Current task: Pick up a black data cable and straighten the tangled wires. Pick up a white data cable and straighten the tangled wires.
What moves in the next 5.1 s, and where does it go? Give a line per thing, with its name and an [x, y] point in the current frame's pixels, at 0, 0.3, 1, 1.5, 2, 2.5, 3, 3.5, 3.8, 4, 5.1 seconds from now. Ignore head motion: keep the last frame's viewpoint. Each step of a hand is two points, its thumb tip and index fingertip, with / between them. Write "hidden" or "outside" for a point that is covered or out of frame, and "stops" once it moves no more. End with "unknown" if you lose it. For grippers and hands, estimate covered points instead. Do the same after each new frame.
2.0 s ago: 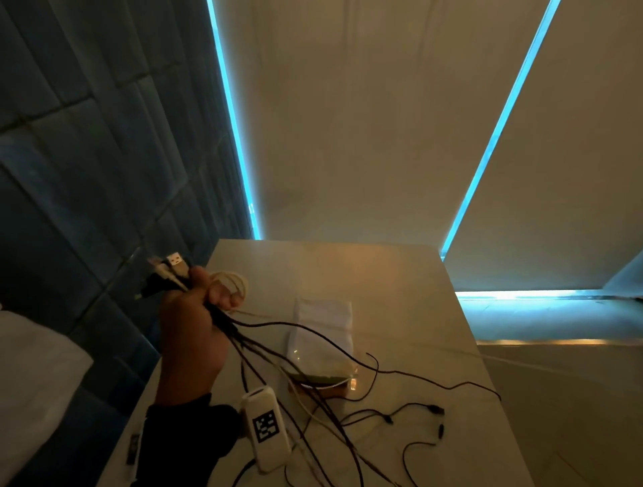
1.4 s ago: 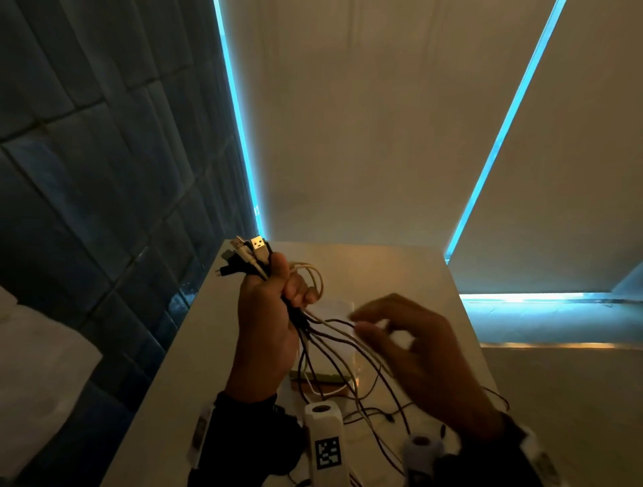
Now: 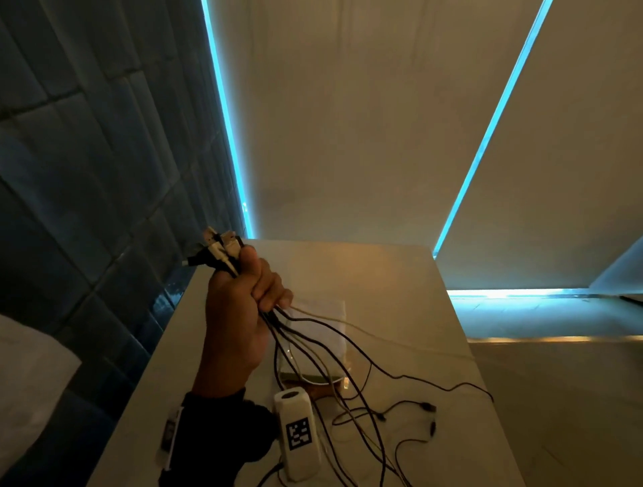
bundle of black and white data cables: hidden hidden [269, 336] [257, 323] [280, 329] [294, 346] [334, 334] [324, 331] [309, 334] [303, 338] [304, 324]
long thin black cable: [398, 449] [398, 449] [398, 449] [398, 449] [398, 449] [444, 399] [390, 301] [335, 322] [332, 328] [335, 337] [328, 315]

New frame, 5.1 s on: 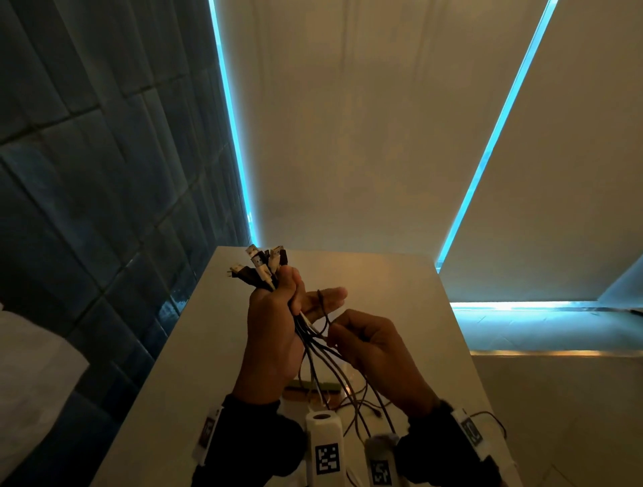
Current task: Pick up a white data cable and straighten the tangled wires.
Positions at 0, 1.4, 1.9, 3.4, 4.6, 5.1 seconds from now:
bundle of black and white data cables: [303, 327] [297, 340] [290, 329] [293, 330] [286, 330] [297, 322]
long thin black cable: [327, 319] [341, 292] [326, 334] [317, 327] [325, 337] [320, 311]
left hand: [287, 267]/[301, 283] [288, 275]/[300, 285] [278, 268]/[286, 284] [280, 272]/[293, 285] [278, 265]/[289, 281] [284, 264]/[294, 276]
right hand: [332, 325]/[332, 345] [355, 297]/[350, 307] [347, 341]/[348, 358] [327, 333]/[326, 344] [360, 342]/[359, 355] [329, 330]/[328, 345]

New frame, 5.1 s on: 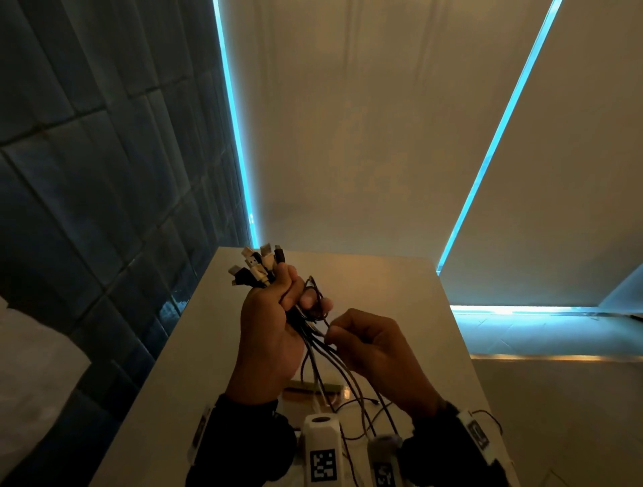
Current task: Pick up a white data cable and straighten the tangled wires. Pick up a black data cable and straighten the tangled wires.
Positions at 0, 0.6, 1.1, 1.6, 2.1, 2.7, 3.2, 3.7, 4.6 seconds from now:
bundle of black and white data cables: [299, 322] hidden hidden hidden [304, 321] [299, 308] [278, 329] [283, 331] [301, 339]
short thin black cable: [362, 404] [362, 404] [362, 404] [362, 404] [362, 404] [362, 404] [362, 404] [362, 404] [384, 348]

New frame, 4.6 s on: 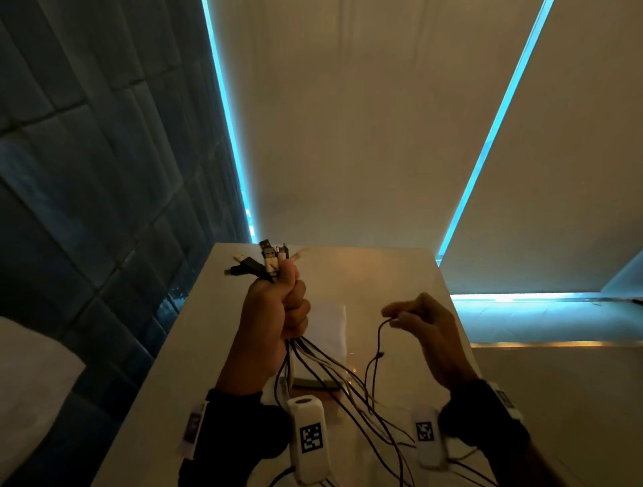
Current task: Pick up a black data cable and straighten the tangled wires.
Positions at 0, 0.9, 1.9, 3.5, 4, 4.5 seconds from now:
bundle of black and white data cables: [294, 340] [305, 345] [272, 330] [321, 274] [316, 270] [357, 286]
short thin black cable: [378, 353] [318, 343] [340, 379] hidden hidden hidden
left hand: [289, 262]/[290, 284] [307, 270]/[322, 290] [239, 254]/[252, 279] [298, 167]/[305, 203] [324, 191]/[294, 201] [357, 197]/[356, 217]
right hand: [397, 314]/[399, 316] [324, 298]/[321, 311] [368, 373]/[376, 400] [383, 331]/[383, 372] [516, 440]/outside [507, 346]/[464, 299]

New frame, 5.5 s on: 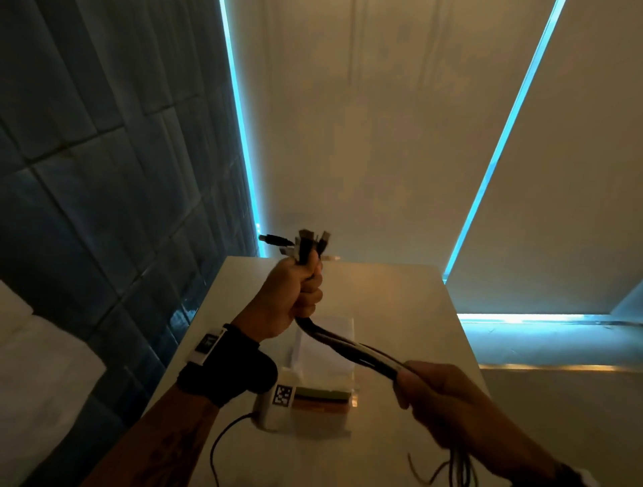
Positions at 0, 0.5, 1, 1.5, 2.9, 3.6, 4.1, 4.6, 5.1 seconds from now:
bundle of black and white data cables: [309, 326] [364, 342] [353, 346] [338, 325] [309, 317] [301, 311] [303, 336] [337, 339] [343, 334]
left hand: [318, 252]/[316, 272] [388, 350]/[389, 362] [376, 353]/[369, 367] [369, 334]/[356, 334] [314, 253]/[304, 288] [309, 260]/[302, 284] [320, 279]/[297, 311] [368, 323]/[364, 332] [370, 325]/[382, 321]
right hand: [400, 373]/[408, 407] [394, 287]/[405, 313] [376, 295]/[392, 320] [423, 322]/[428, 352] [362, 388]/[364, 428] [331, 350]/[338, 392] [381, 382]/[400, 410] [372, 319]/[381, 327] [352, 297]/[367, 300]

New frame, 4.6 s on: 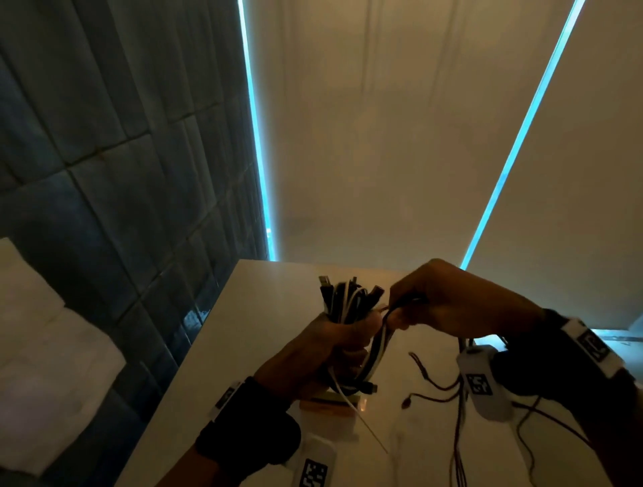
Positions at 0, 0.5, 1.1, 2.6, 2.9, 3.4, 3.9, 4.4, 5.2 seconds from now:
bundle of black and white data cables: [352, 336] [357, 333] [334, 329] [293, 305] [322, 313] [319, 298] [332, 337] [359, 340] [349, 349]
left hand: [383, 321]/[377, 330] [383, 324]/[394, 322] [359, 300]/[344, 327] [303, 253]/[291, 280] [341, 273]/[328, 294] [318, 251]/[322, 270] [361, 292]/[342, 321] [387, 318]/[402, 316] [381, 347]/[372, 349]
right hand: [385, 318]/[394, 326] [366, 297]/[380, 301] [408, 292]/[399, 327] [387, 392]/[381, 438] [377, 302]/[362, 348] [349, 357]/[348, 386] [393, 368]/[408, 378] [388, 317]/[397, 312] [406, 297]/[439, 313]

